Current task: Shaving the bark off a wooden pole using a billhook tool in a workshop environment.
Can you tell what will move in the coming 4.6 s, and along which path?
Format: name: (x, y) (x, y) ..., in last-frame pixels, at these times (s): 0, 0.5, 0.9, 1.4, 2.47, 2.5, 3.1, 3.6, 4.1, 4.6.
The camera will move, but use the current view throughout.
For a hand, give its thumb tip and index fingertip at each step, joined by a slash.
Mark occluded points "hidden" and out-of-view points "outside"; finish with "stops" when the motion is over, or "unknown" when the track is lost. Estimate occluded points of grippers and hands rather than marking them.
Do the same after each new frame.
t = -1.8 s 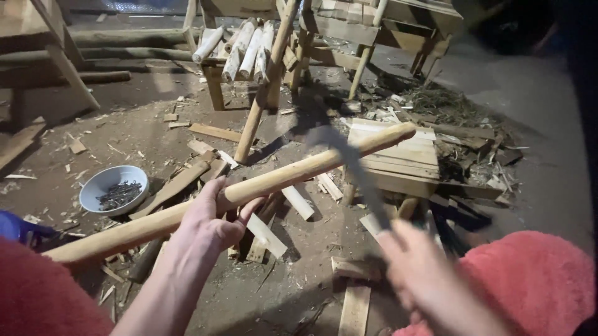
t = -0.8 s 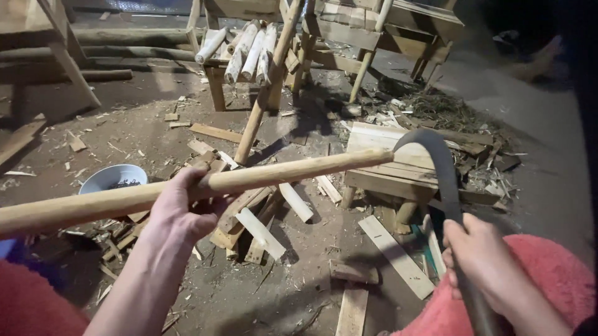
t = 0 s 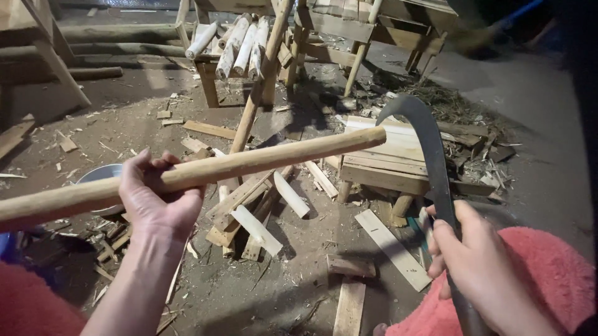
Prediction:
long wooden pole: (187, 175) (178, 178) (155, 176) (159, 176) (153, 173) (153, 173) (170, 156) (265, 215) (252, 274) (242, 295)
curved billhook with dark handle: (444, 203) (360, 225) (383, 226) (378, 244) (427, 249) (425, 249) (406, 259) (413, 248) (403, 250) (396, 273)
left hand: (145, 148)/(139, 163) (108, 146)/(106, 159) (65, 137)/(67, 152) (48, 135)/(55, 149) (108, 137)/(103, 146) (114, 138)/(108, 146) (208, 161)/(203, 164) (266, 225)/(266, 221) (233, 306)/(247, 290) (250, 311)/(216, 291)
right hand: (440, 226)/(427, 213) (377, 261)/(369, 212) (397, 272)/(381, 206) (406, 289)/(392, 229) (425, 272)/(416, 244) (423, 272)/(413, 252) (403, 278)/(385, 265) (457, 213)/(384, 231) (429, 226)/(385, 253) (395, 244)/(384, 273)

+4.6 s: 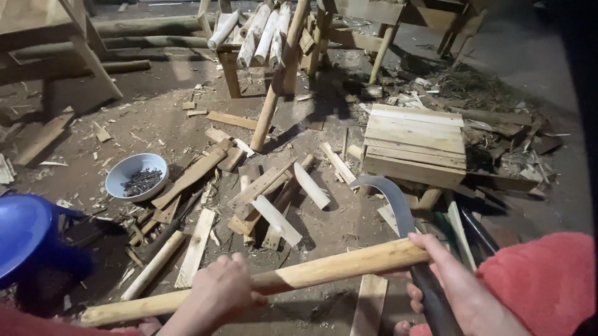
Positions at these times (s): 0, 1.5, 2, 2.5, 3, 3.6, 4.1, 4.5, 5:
long wooden pole: (260, 283) (142, 219) (148, 207) (149, 203) (143, 201) (143, 202) (146, 203) (139, 201) (145, 200)
curved billhook with dark handle: (418, 266) (362, 262) (331, 270) (336, 259) (330, 268) (361, 266) (329, 246) (313, 242) (321, 240)
left hand: (268, 298)/(235, 278) (132, 198)/(124, 206) (123, 184)/(115, 192) (112, 179)/(106, 189) (96, 168)/(91, 185) (103, 166)/(95, 182) (107, 171)/(109, 185) (126, 168)/(135, 180) (133, 168)/(137, 176)
right hand: (417, 236)/(405, 266) (363, 282)/(358, 269) (356, 302)/(355, 290) (364, 298)/(361, 277) (360, 301)/(357, 279) (378, 292)/(371, 265) (332, 237)/(330, 211) (317, 246)/(315, 217) (328, 248)/(315, 228)

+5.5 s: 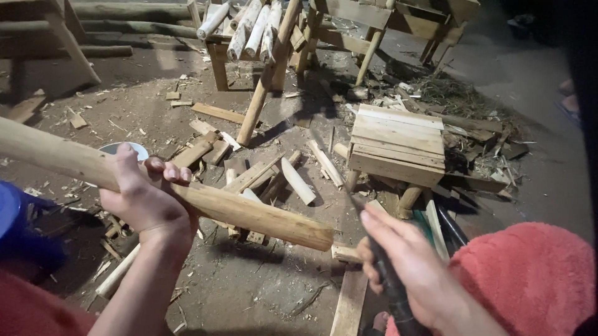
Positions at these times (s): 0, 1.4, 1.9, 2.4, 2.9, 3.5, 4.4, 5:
long wooden pole: (145, 182) (165, 158) (184, 159) (260, 177) (291, 203) (192, 193) (195, 218) (215, 237)
curved billhook with dark handle: (377, 247) (293, 255) (301, 254) (338, 249) (363, 239) (322, 272) (365, 267) (311, 264)
left hand: (126, 144)/(126, 157) (195, 151)/(193, 152) (223, 163)/(217, 159) (278, 199)/(273, 177) (280, 216)/(274, 210) (235, 195)/(227, 197) (227, 210)/(224, 207) (243, 223)/(239, 228)
right hand: (369, 219)/(362, 200) (306, 262)/(292, 266) (317, 261)/(298, 265) (351, 233)/(321, 245) (370, 214)/(342, 222) (320, 277)/(316, 280) (359, 288)/(346, 296) (321, 268)/(308, 277)

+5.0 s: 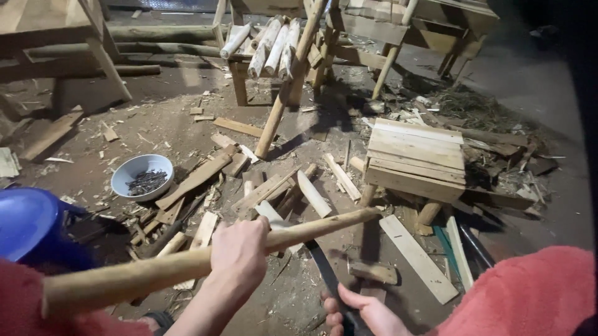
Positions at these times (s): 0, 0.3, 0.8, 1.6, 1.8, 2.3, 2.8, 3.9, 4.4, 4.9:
long wooden pole: (238, 250) (236, 251) (252, 235) (257, 188) (257, 181) (259, 179) (256, 175) (255, 176) (253, 180) (256, 182)
curved billhook with dark handle: (331, 280) (333, 277) (335, 276) (360, 293) (406, 252) (306, 219) (307, 217) (356, 234) (326, 244) (351, 244)
left hand: (265, 237)/(261, 242) (257, 241)/(260, 234) (212, 275)/(186, 216) (151, 163)/(146, 163) (129, 147)/(151, 149) (139, 152)/(137, 136) (137, 157)/(133, 146) (147, 158)/(123, 136) (149, 157)/(132, 127) (149, 164)/(126, 125)
right hand: (340, 284)/(327, 294) (346, 286)/(338, 293) (348, 288)/(342, 297) (374, 329)/(372, 308) (408, 287)/(403, 258) (314, 250)/(317, 234) (318, 245)/(320, 231) (358, 260)/(359, 249) (342, 270)/(347, 256) (362, 270)/(362, 253)

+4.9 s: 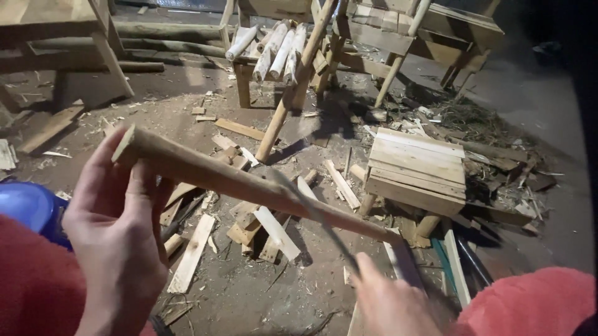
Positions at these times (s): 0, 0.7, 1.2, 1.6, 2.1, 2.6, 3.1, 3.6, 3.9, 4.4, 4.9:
curved billhook with dark handle: (346, 254) (318, 252) (328, 258) (361, 267) (345, 258) (346, 250) (318, 239) (329, 249) (319, 247) (309, 250) (332, 252)
left hand: (145, 169)/(124, 128) (150, 164)/(121, 122) (158, 167)/(115, 142) (154, 166)/(126, 137) (158, 171)/(129, 142) (159, 168)/(137, 146) (170, 158)/(146, 130) (173, 158)/(148, 137) (170, 159)/(146, 138) (157, 160)/(135, 143) (157, 163)/(135, 149)
right hand: (356, 281)/(357, 263) (338, 278)/(338, 263) (342, 286)/(344, 261) (362, 290)/(355, 277) (355, 283)/(355, 265) (357, 278)/(351, 253) (338, 274)/(335, 241) (343, 278)/(343, 245) (341, 274)/(339, 248) (331, 277)/(332, 260) (344, 281)/(341, 259)

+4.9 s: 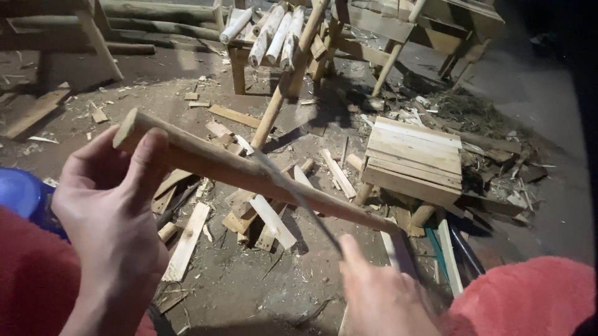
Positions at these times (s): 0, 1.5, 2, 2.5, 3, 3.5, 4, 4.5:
long wooden pole: (252, 177) (245, 196) (235, 228) (237, 208) (231, 209) (233, 211) (245, 214) (239, 212)
curved billhook with dark handle: (332, 241) (349, 256) (348, 267) (310, 255) (297, 251) (347, 250) (358, 251) (331, 254)
left hand: (154, 145)/(130, 131) (142, 159)/(136, 136) (66, 187)/(66, 196) (70, 171)/(92, 171) (81, 201)/(54, 185) (89, 199)/(62, 170) (106, 187)/(76, 165) (100, 189)/(81, 159)
right hand: (344, 269)/(341, 248) (353, 274)/(348, 299) (353, 280)/(347, 304) (317, 277)/(322, 299) (299, 272)/(304, 295) (343, 255)/(345, 276) (347, 261)/(351, 278) (334, 262)/(337, 287)

